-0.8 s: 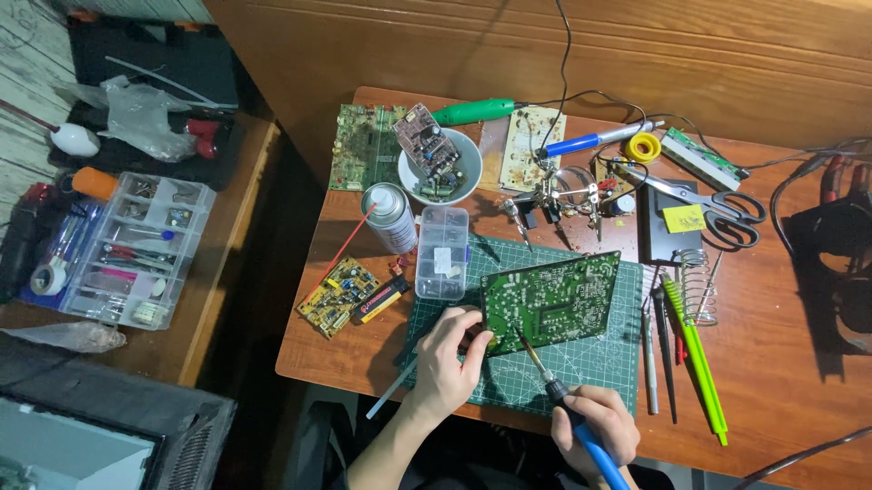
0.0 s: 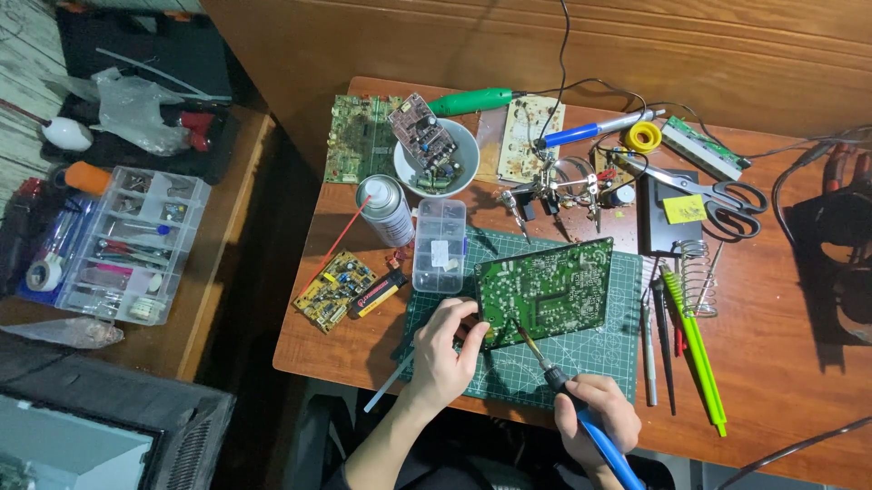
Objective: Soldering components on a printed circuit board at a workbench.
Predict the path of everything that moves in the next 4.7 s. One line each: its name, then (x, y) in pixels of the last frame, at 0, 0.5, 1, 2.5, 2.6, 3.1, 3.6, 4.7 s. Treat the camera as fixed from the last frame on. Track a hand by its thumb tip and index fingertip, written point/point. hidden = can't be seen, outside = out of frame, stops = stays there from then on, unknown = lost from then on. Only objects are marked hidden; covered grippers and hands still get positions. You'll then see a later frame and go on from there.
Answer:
right hand: (560, 393)/(571, 387) (562, 392)/(571, 387) (565, 392)/(572, 387) (570, 393)/(574, 390) (570, 394)/(575, 389) (578, 394)/(582, 391) stops

